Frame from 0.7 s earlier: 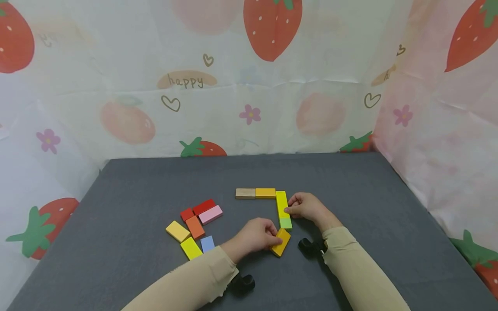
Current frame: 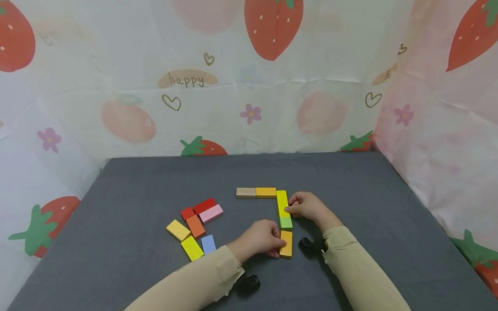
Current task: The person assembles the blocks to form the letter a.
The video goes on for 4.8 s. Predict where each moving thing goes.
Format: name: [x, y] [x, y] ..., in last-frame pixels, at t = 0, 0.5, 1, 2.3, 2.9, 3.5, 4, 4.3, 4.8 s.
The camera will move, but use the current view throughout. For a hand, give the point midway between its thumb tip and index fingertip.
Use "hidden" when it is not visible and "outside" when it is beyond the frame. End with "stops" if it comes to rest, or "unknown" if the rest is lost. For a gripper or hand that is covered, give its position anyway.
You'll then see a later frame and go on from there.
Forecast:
left hand: [278, 238] [280, 239] [281, 238] [281, 236] [280, 235] [260, 220] [228, 204] [215, 201] [208, 202]

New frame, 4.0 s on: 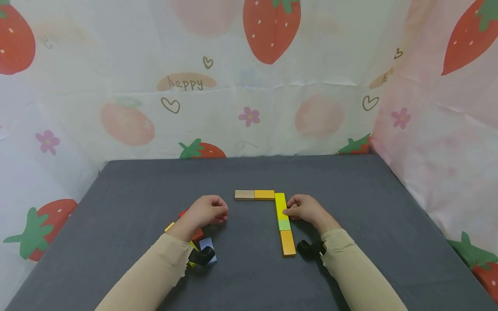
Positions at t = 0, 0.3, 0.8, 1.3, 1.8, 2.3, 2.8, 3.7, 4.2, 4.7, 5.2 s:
pink block: [210, 216] [210, 216] [210, 216] [210, 216] [214, 220] [220, 223] [222, 225] [229, 224] [246, 218] [260, 219] [263, 218]
left hand: [227, 207] [213, 203] [206, 204] [206, 205] [213, 213] [219, 218] [222, 221] [227, 218] [243, 213] [255, 214] [258, 214]

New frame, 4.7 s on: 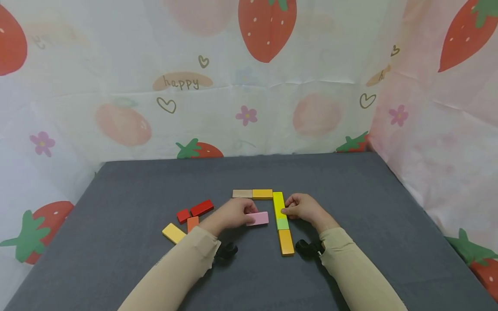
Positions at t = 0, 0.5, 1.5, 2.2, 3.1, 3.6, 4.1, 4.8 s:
left hand: [253, 213] [256, 213] [260, 214] [262, 215] [253, 208] [230, 197] [212, 196] [202, 201]

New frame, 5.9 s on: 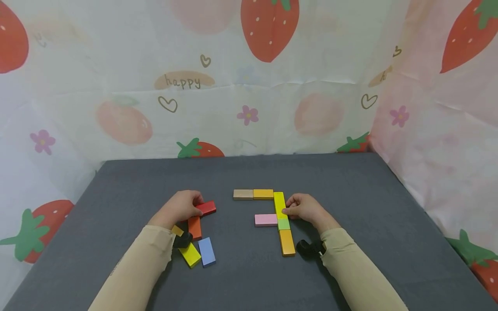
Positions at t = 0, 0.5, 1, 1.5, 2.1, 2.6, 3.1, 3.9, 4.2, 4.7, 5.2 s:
long red block: [205, 208] [206, 208] [209, 208] [214, 208] [233, 213] [241, 220] stops
left hand: [204, 207] [205, 208] [208, 206] [213, 205] [232, 208] [240, 213] stops

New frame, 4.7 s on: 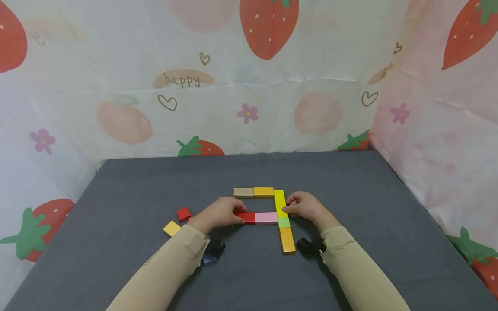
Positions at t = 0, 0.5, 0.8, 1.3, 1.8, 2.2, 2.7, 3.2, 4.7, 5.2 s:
red-orange block: [196, 227] [196, 227] [196, 227] [196, 227] [196, 227] [196, 227] [196, 227] [195, 227] [199, 225] [212, 220]
left hand: [244, 214] [241, 212] [234, 207] [212, 202] [193, 202] [185, 203] [190, 208] [197, 217] [203, 214] [217, 208]

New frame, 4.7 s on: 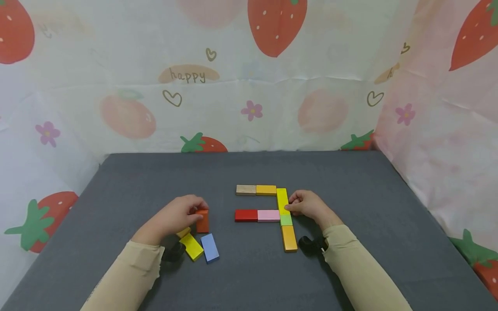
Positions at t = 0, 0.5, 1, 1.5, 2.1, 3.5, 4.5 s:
red-orange block: [202, 221] [215, 217] [226, 224] [227, 224] stops
left hand: [206, 211] [220, 204] [229, 209] [227, 211] [229, 215] [221, 216] [213, 237]

